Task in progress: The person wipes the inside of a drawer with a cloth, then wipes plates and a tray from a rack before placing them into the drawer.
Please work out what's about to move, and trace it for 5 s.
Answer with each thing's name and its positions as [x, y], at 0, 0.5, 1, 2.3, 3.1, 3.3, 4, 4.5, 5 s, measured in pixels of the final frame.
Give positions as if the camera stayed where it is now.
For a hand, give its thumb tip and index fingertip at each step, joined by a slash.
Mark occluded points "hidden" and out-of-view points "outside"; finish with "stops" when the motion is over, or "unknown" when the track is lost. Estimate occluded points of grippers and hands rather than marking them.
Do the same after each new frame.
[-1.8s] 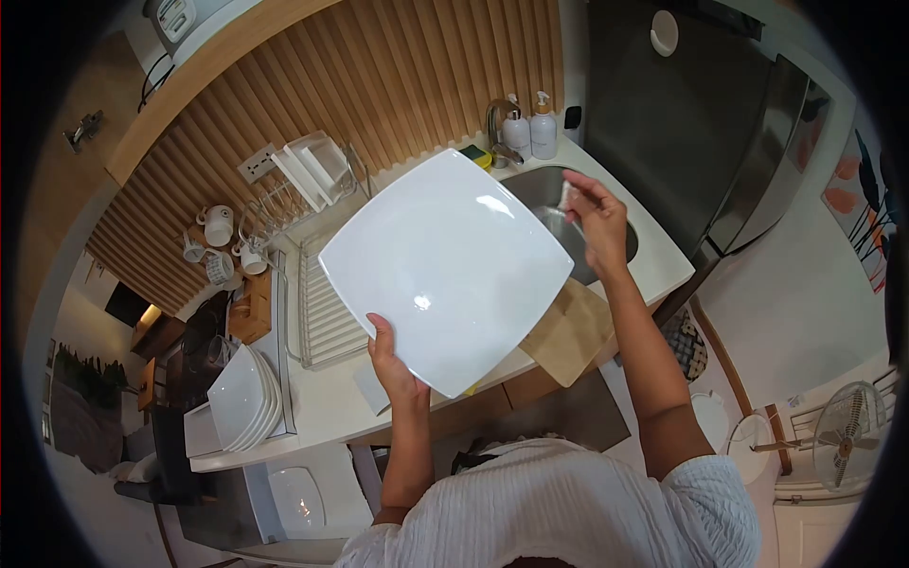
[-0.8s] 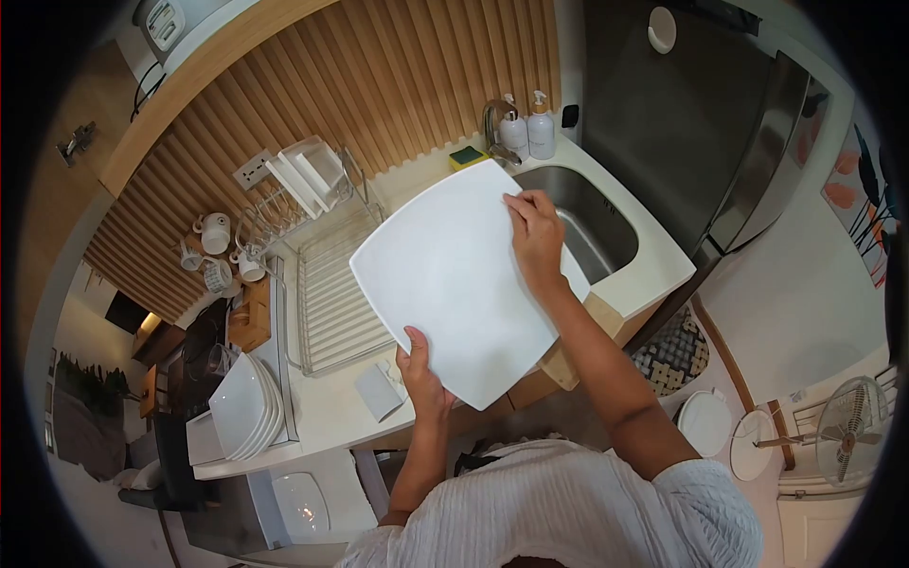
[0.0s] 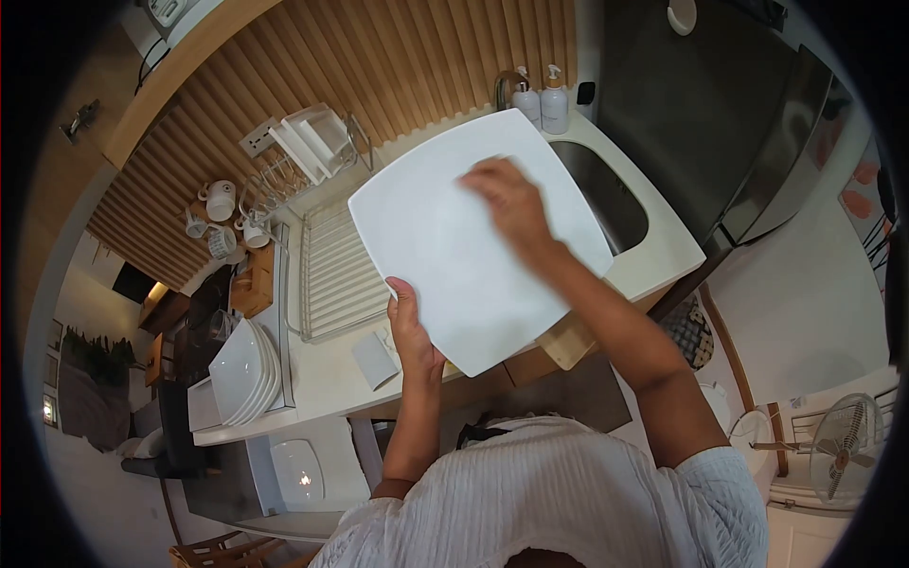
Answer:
large white square plate: [476, 241] [464, 240] [452, 317] outside outside outside outside outside [252, 526]
left hand: [389, 275]/[423, 253] [394, 299]/[414, 270] [392, 396]/[400, 363] outside outside outside outside outside [227, 517]/[235, 513]
right hand: [482, 195]/[468, 188] [552, 236]/[543, 224] [496, 292]/[477, 278] outside outside outside outside outside [279, 509]/[283, 509]

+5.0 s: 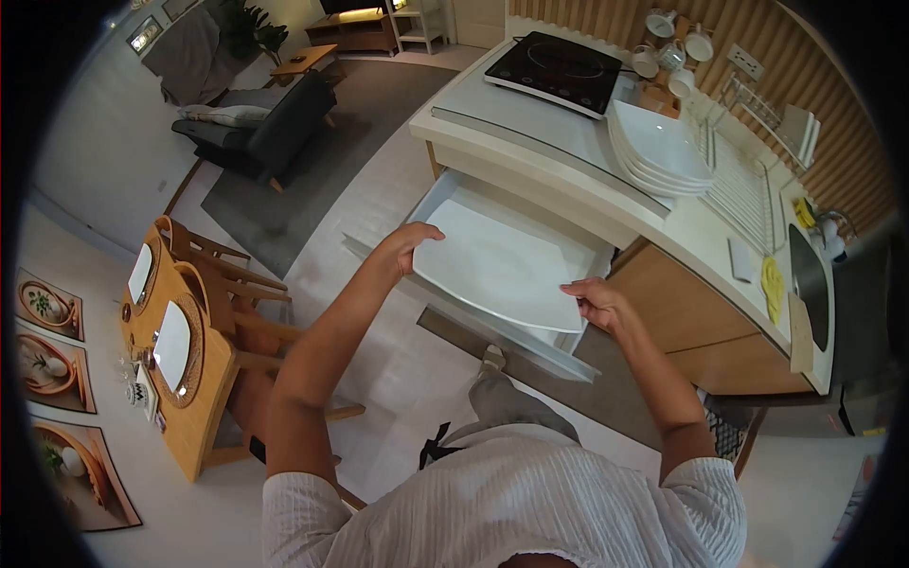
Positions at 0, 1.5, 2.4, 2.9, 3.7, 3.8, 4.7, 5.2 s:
large white square plate: [497, 270] [463, 260] [465, 252] [476, 253] stops
small white tissue: hidden hidden hidden hidden [723, 176] [739, 166] [802, 427] [782, 469]
white square bowl: [659, 143] [659, 143] [659, 143] [659, 143] [663, 132] [666, 126] [780, 274] [825, 251]
left hand: [444, 226]/[448, 232] [426, 249]/[435, 249] [449, 238]/[440, 235] [599, 145]/[596, 159] [629, 115]/[619, 100] [628, 113]/[621, 95] [771, 268]/[776, 253] [825, 238]/[823, 219]
right hand: [560, 282]/[561, 286] [498, 265]/[504, 272] [511, 270]/[514, 276] [651, 245]/[646, 240] [729, 170]/[729, 166] [739, 163]/[741, 159] [805, 430]/[810, 422] [788, 468]/[788, 465]

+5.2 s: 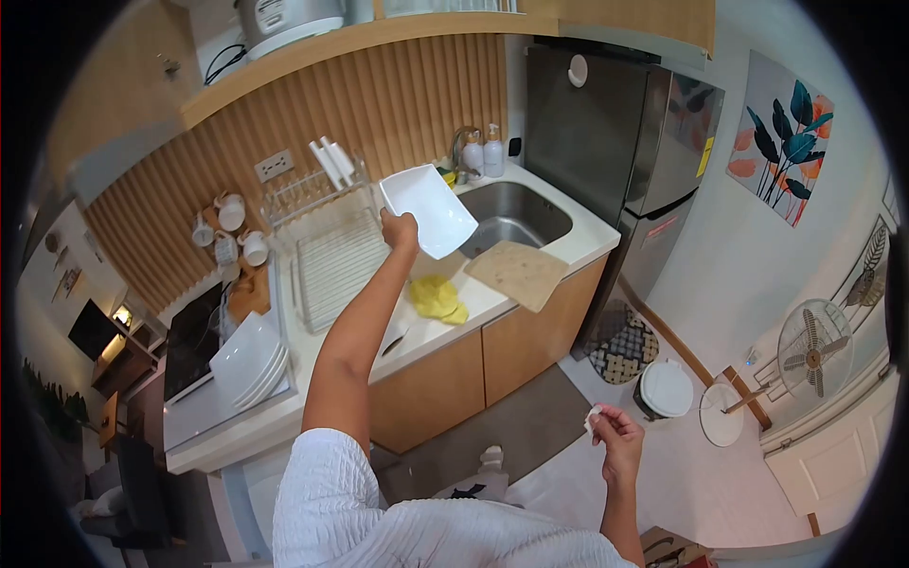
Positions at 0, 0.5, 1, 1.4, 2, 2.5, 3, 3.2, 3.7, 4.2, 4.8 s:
small white tissue: [592, 419] [543, 269] [447, 187] hidden hidden hidden hidden hidden hidden hidden [472, 293]
white square bowl: [429, 210] [480, 169] [474, 209] [453, 207] [483, 261] [419, 424] outside outside outside [411, 544] [476, 468]
left hand: [402, 215]/[389, 203] [453, 176]/[456, 149] [436, 206]/[436, 204] [419, 213]/[420, 210] [438, 281]/[439, 274] [362, 474]/[365, 446] outside outside outside outside/[376, 566] [436, 496]/[443, 493]
right hand: [597, 411]/[598, 403] [549, 259]/[549, 255] [456, 187]/[451, 182] [472, 212]/[467, 211] [468, 276]/[454, 272] [415, 380]/[396, 383] outside outside outside [451, 332]/[445, 331] [502, 332]/[496, 316]

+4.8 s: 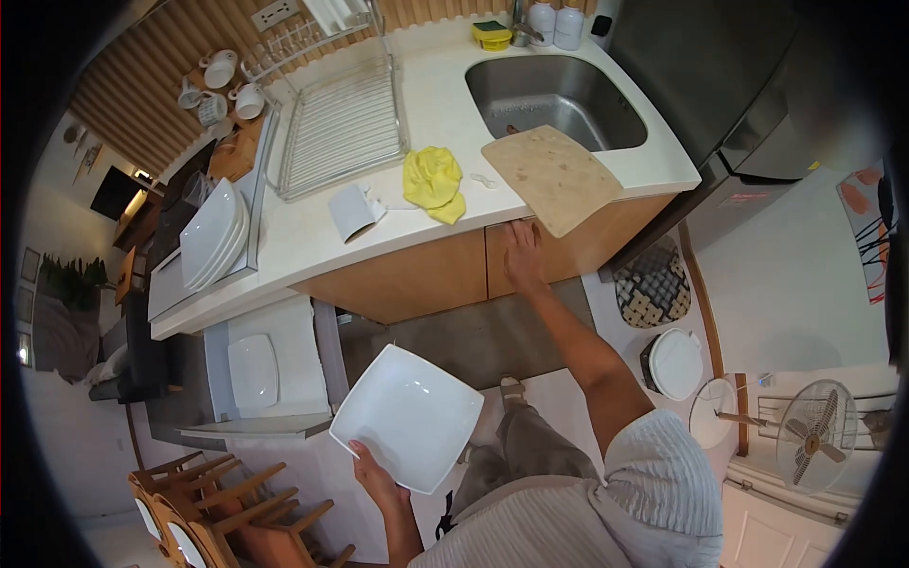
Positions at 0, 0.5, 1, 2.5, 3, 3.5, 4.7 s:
white square bowl: [408, 417] [417, 433] [408, 479] [346, 440] [346, 449] [354, 492] [256, 536]
yellow cloth: [433, 182] [433, 182] [433, 182] [450, 123] [506, 309] [390, 408] [365, 555]
wooden cabinet door: [568, 248] [613, 268] [652, 327] [634, 294] stops
left hand: [351, 440]/[368, 429] [357, 446]/[373, 434] [347, 481]/[363, 464] [294, 459]/[312, 436] [289, 452]/[307, 428] [306, 477]/[311, 450] [247, 536]/[250, 519]
right hand: [508, 245]/[506, 222] [571, 334]/[567, 322] [687, 407]/[701, 388] [501, 98]/[473, 92] [568, 314]/[532, 268] [365, 442]/[377, 403] [373, 557]/[360, 547]

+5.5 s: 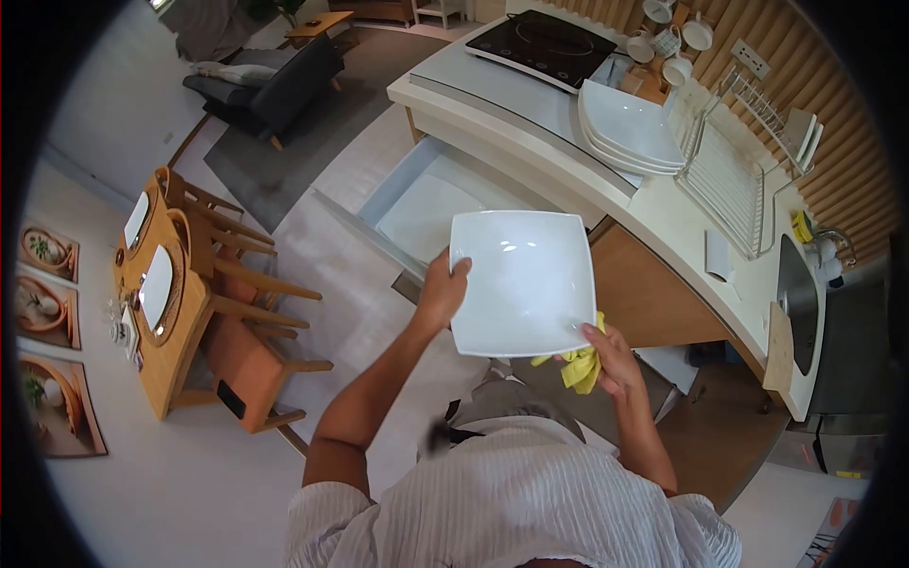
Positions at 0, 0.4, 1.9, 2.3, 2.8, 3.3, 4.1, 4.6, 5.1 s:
white square bowl: [521, 283] [500, 234] [507, 259] stops
white square bowl: [629, 124] [629, 124] [629, 124] [629, 124] [638, 112] [717, 183] [844, 285] [802, 283] [773, 275]
yellow cloth: [579, 364] [523, 304] [579, 305] [687, 176] [697, 162] [761, 270] [816, 406] [822, 305] [797, 317]
left hand: [465, 256]/[471, 248] [468, 215]/[470, 215] [490, 247]/[489, 240] [590, 91]/[577, 101] [598, 88]/[590, 81] [698, 161]/[706, 157] [844, 274]/[856, 262] [812, 267]/[811, 255] [779, 253]/[776, 237]
right hand: [586, 320]/[568, 317] [529, 274]/[526, 274] [606, 295]/[604, 300] [684, 149]/[692, 169] [692, 152]/[701, 162] [776, 245]/[768, 254] [820, 402]/[820, 399] [803, 313]/[815, 291] [785, 344]/[795, 323]

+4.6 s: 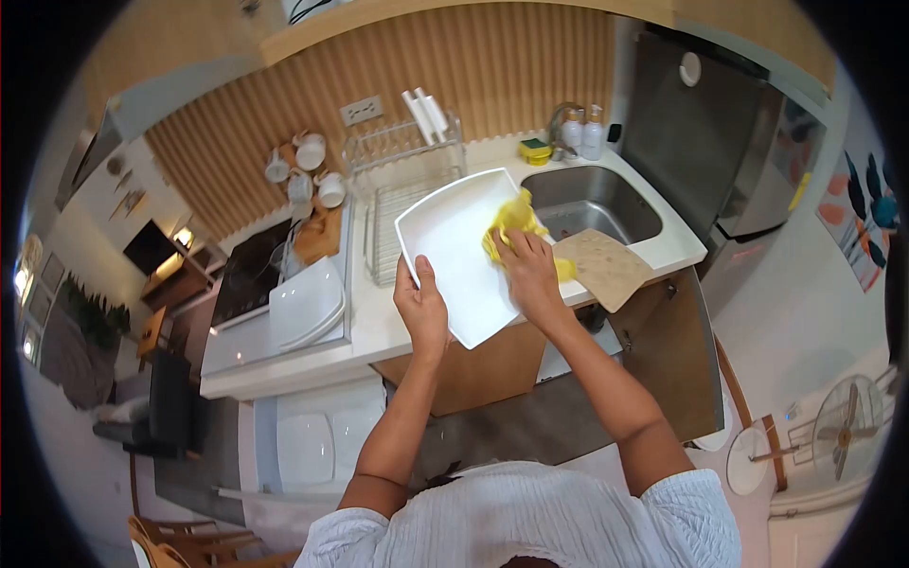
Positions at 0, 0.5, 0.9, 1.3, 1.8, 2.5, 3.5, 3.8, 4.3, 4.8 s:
white square bowl: [469, 256] [416, 305] [456, 399] [344, 451] [356, 442] [361, 438] [358, 437] [358, 437] [358, 437] hidden
white square bowl: [305, 301] [305, 301] [305, 301] [305, 301] [305, 301] [305, 301] [308, 301] [308, 299] [356, 262] [545, 167]
yellow cloth: [517, 230] [487, 288] [375, 358] [381, 467] [389, 457] [390, 452] [381, 425] [468, 449] [588, 466] [586, 425]
left hand: [425, 256]/[427, 242] [358, 318]/[359, 301] [393, 413]/[403, 412] [309, 450]/[315, 450] [328, 433]/[323, 442] [336, 428]/[331, 438] [276, 313]/[270, 314] [270, 309]/[269, 308] [309, 282]/[314, 273] [509, 157]/[504, 139]
right hand: [507, 264]/[491, 237] [509, 316]/[487, 297] [459, 369]/[432, 374] [355, 436]/[360, 444] [376, 447]/[386, 444] [383, 446]/[388, 445] [379, 434]/[386, 421] [464, 450]/[473, 439] [582, 457]/[593, 452] [584, 420]/[595, 418]

